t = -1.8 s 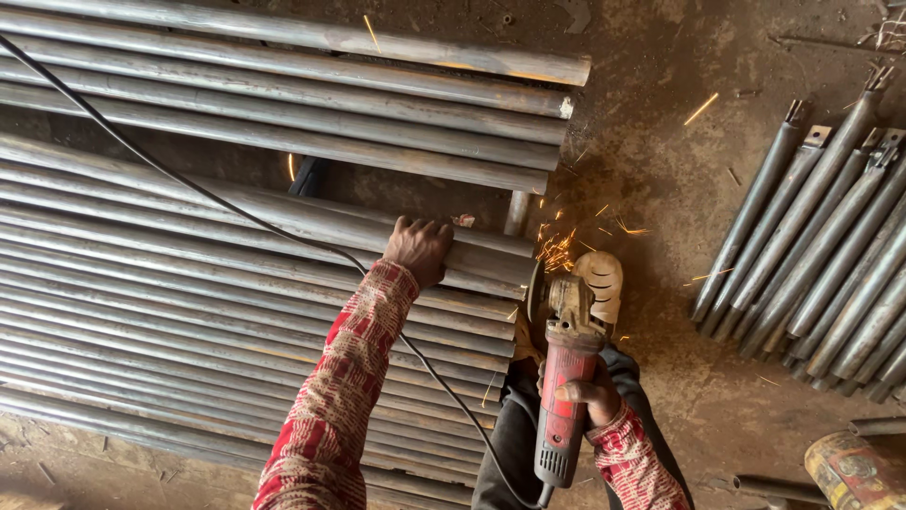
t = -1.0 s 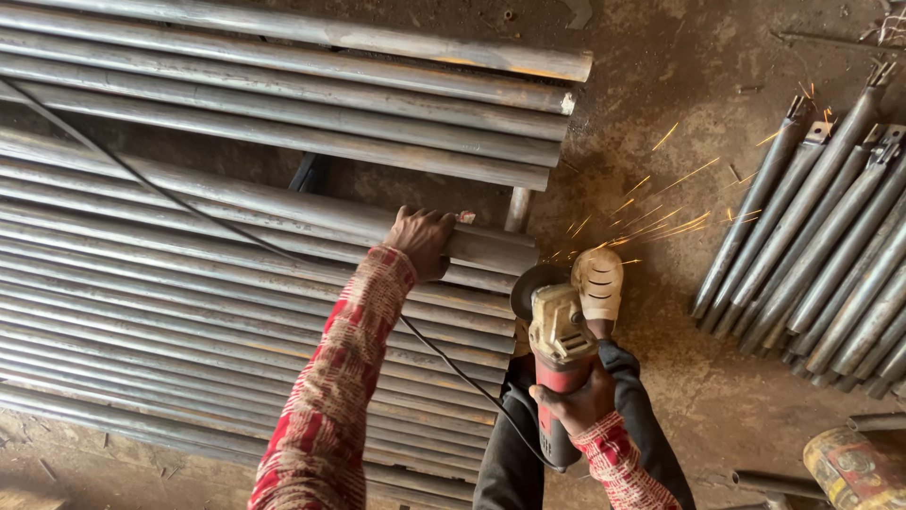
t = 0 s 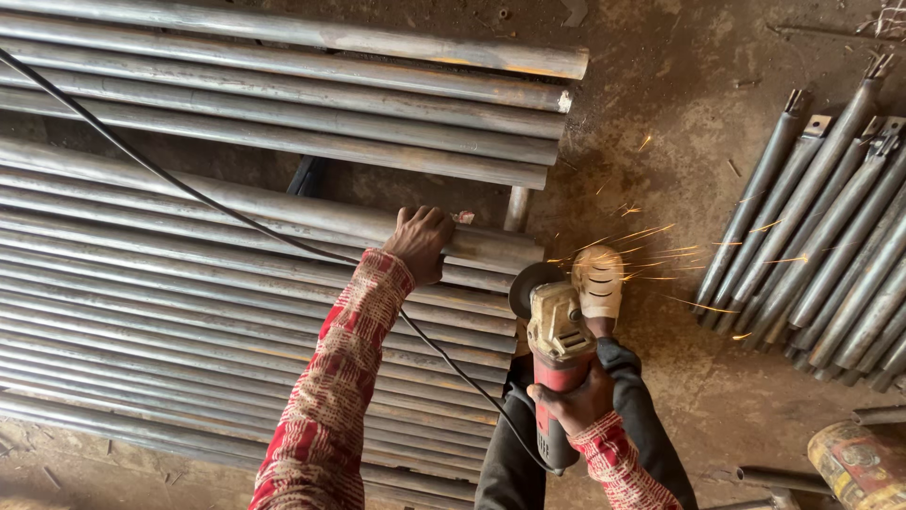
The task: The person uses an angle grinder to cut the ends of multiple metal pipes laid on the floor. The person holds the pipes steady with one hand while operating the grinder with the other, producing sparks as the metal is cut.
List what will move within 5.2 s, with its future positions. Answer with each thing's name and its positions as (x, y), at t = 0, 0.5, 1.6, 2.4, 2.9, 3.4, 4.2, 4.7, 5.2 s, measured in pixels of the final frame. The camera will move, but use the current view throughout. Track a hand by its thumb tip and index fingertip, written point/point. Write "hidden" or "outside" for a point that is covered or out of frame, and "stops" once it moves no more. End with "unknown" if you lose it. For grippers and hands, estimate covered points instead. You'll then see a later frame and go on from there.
red angle grinder: (559, 361) (563, 361) (565, 361) (596, 353) (597, 362) (590, 369) (566, 384) stops
long steel pipe: (270, 205) (273, 208) (275, 208) (309, 161) (299, 161) stops
long steel pipe: (262, 227) (262, 227) (262, 227) (262, 227) (262, 227) (308, 220) (288, 222) (284, 222) (284, 214)
left hand: (437, 257)/(449, 223) (439, 251)/(445, 221) (435, 256)/(445, 218) (467, 210)/(470, 184) (401, 273)/(392, 250) (448, 258)/(444, 227) (431, 256)/(431, 233) (431, 262)/(433, 239) (429, 245)/(436, 224)
right hand: (534, 387)/(561, 349) (540, 386)/(565, 347) (542, 385)/(567, 345) (573, 364)/(597, 339) (576, 372)/(600, 343) (576, 383)/(594, 349) (561, 405)/(549, 375) (566, 404)/(551, 376) (566, 404)/(561, 370)

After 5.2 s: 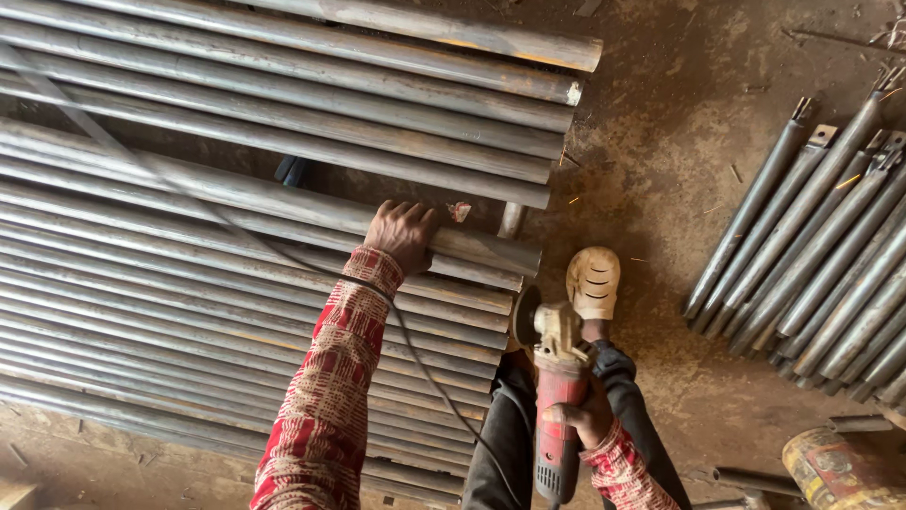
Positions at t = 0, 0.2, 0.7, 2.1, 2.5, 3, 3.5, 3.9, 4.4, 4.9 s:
red angle grinder: (561, 390) (567, 380) (556, 367) (560, 369) (557, 367) (563, 367) (593, 366) (588, 362) (553, 393) (552, 397)
long steel pipe: (272, 197) (272, 199) (267, 200) (271, 204) (273, 203) (274, 205) (300, 183) (283, 175) stops
long steel pipe with rust streak: (260, 224) (260, 224) (260, 224) (260, 224) (260, 224) (260, 224) (260, 224) (260, 224) (281, 238) (277, 251)
left hand: (423, 237)/(431, 217) (423, 240)/(432, 216) (426, 250)/(437, 218) (428, 252)/(428, 208) (425, 257)/(431, 225) (428, 249)/(433, 220) (448, 222)/(454, 204) (464, 261)/(439, 224) (456, 283)/(426, 240) (431, 281)/(429, 246)
right hand: (554, 406)/(550, 372) (546, 406)/(564, 361) (531, 391)/(562, 351) (534, 394)/(564, 355) (531, 395)/(560, 353) (540, 390)/(568, 351) (569, 377)/(596, 343) (564, 376)/(593, 345) (529, 411)/(556, 373) (527, 420)/(550, 379)

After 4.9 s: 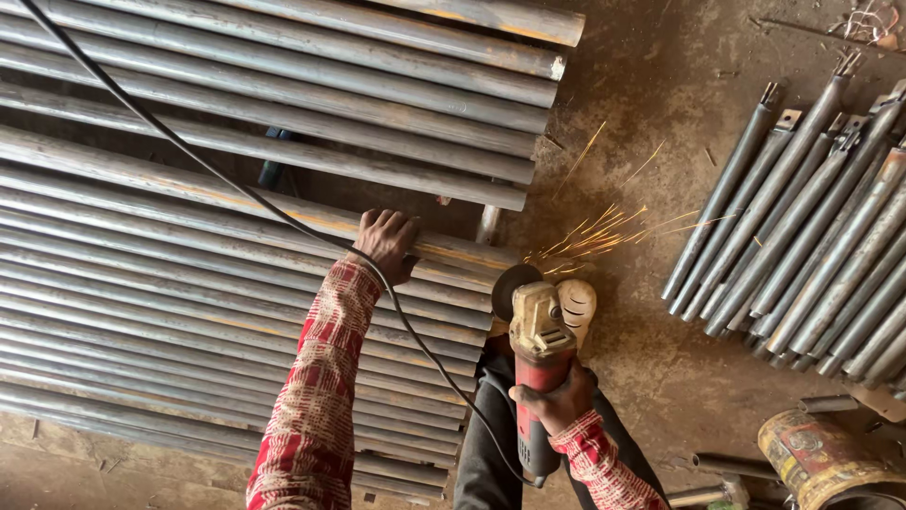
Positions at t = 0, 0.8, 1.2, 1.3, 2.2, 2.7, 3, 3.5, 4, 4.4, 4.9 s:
red angle grinder: (539, 367) (534, 373) (533, 372) (535, 372) (534, 372) (537, 373) (549, 375) (567, 362) (573, 371) (548, 393) (531, 403)
long steel pipe with rust streak: (262, 203) (257, 211) (256, 212) (255, 213) (252, 211) (257, 215) (256, 211) (286, 172) (257, 182) stops
long steel pipe: (249, 229) (249, 229) (249, 229) (249, 229) (249, 229) (249, 229) (249, 229) (249, 229) (285, 210) (269, 221) (255, 239)
left hand: (418, 256)/(416, 221) (409, 262)/(415, 226) (404, 252)/(409, 227) (405, 254)/(409, 227) (407, 263)/(411, 227) (406, 253)/(414, 230) (410, 247)/(416, 234) (442, 205)/(440, 201) (450, 261)/(431, 218) (426, 271)/(421, 236) (422, 289)/(420, 248)
right hand: (515, 388)/(537, 351) (511, 396)/(536, 357) (510, 397)/(534, 356) (510, 397)/(534, 357) (512, 395)/(534, 356) (513, 397)/(534, 358) (526, 387)/(546, 351) (546, 372)/(564, 346) (555, 382)/(570, 345) (547, 406)/(532, 384) (528, 415)/(513, 391)

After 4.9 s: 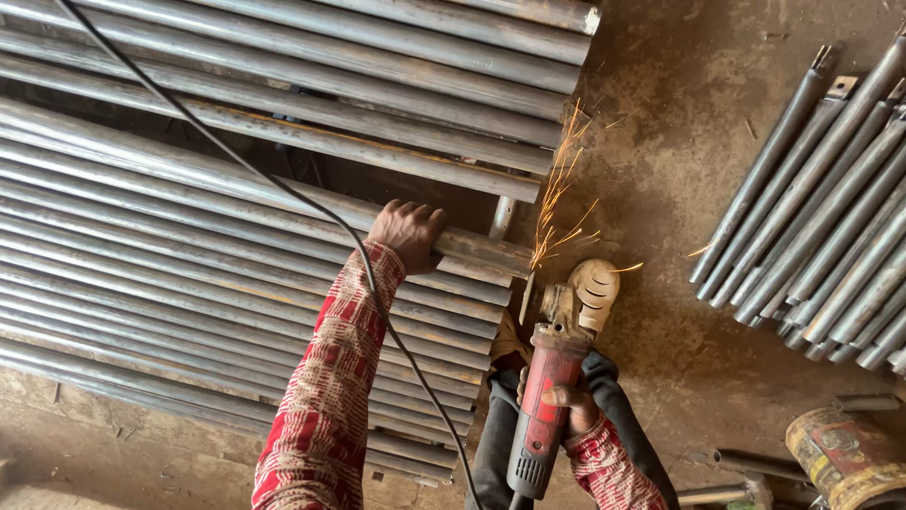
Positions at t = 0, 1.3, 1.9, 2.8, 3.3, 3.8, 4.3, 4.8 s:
long steel pipe: (269, 187) (249, 189) (252, 192) (251, 186) (265, 188) (254, 189) stops
left hand: (439, 259)/(439, 216) (441, 248)/(446, 221) (443, 247)/(448, 220) (456, 239)/(462, 210) (452, 238)/(460, 210) (449, 247)/(455, 218) (443, 243)/(452, 221) (444, 246)/(450, 225)
right hand: (547, 390)/(531, 367) (556, 391)/(542, 364) (554, 393)/(541, 367) (540, 393)/(529, 370) (562, 393)/(550, 364) (559, 394)/(547, 366) (555, 392)/(544, 367) (554, 387)/(545, 359)

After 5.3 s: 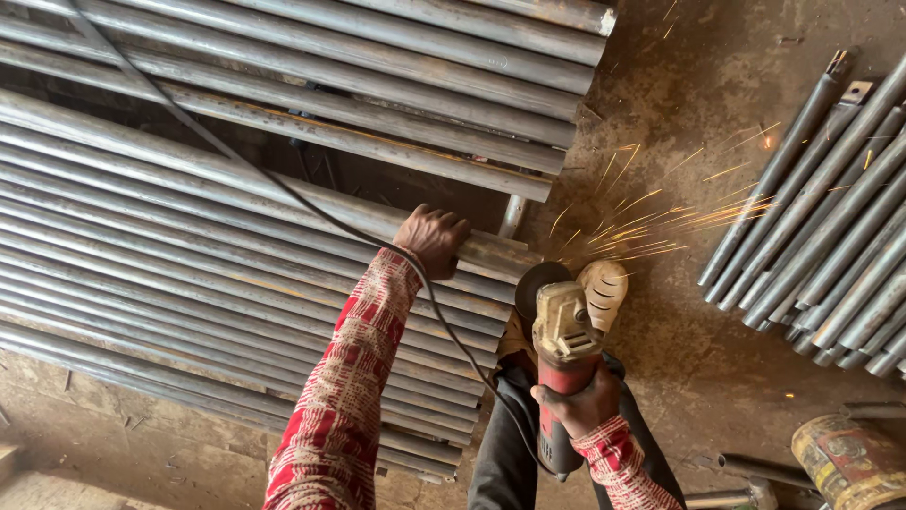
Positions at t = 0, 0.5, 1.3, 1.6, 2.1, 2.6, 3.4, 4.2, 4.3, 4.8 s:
red angle grinder: (563, 363) (560, 367) (563, 366) (564, 365) (566, 368) (564, 363) (601, 358) (583, 372) (582, 374) (574, 379)
long steel pipe: (273, 187) (271, 192) (272, 190) (272, 191) (274, 188) (275, 188) (315, 147) (276, 148) stops
long steel pipe: (259, 208) (259, 208) (259, 208) (259, 208) (259, 208) (259, 208) (259, 208) (294, 200) (293, 201) (286, 193)
left hand: (451, 256)/(459, 229) (446, 247)/(455, 223) (444, 238)/(451, 222) (450, 253)/(452, 224) (444, 238)/(457, 216) (446, 236)/(453, 225) (468, 227)/(464, 202) (476, 263)/(442, 239) (456, 271)/(445, 237) (440, 249)/(448, 227)
right hand: (538, 388)/(566, 349) (534, 392)/(563, 353) (536, 391)/(562, 353) (537, 390)/(563, 352) (539, 393)/(562, 356) (540, 389)/(561, 354) (579, 366)/(603, 330) (569, 384)/(582, 352) (570, 385)/(582, 352) (565, 396)/(554, 364)

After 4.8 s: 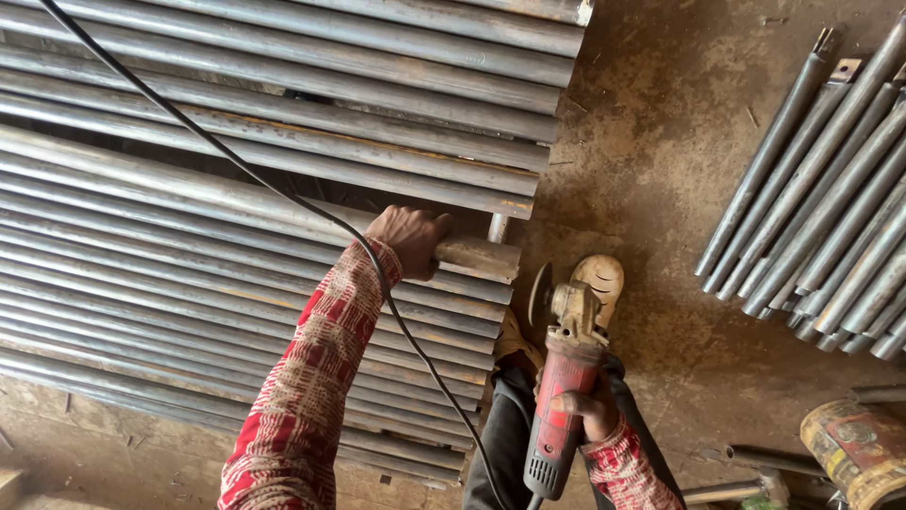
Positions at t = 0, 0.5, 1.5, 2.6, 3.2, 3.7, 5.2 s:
red angle grinder: (568, 380) (551, 386) (544, 388) stops
long steel pipe: (262, 204) (252, 207) (241, 206) (232, 205) (230, 209) stops
right hand: (559, 398)/(548, 365) (547, 408)/(530, 381) (539, 409)/(523, 383) (546, 409)/(531, 381) (543, 412)/(527, 380) stops

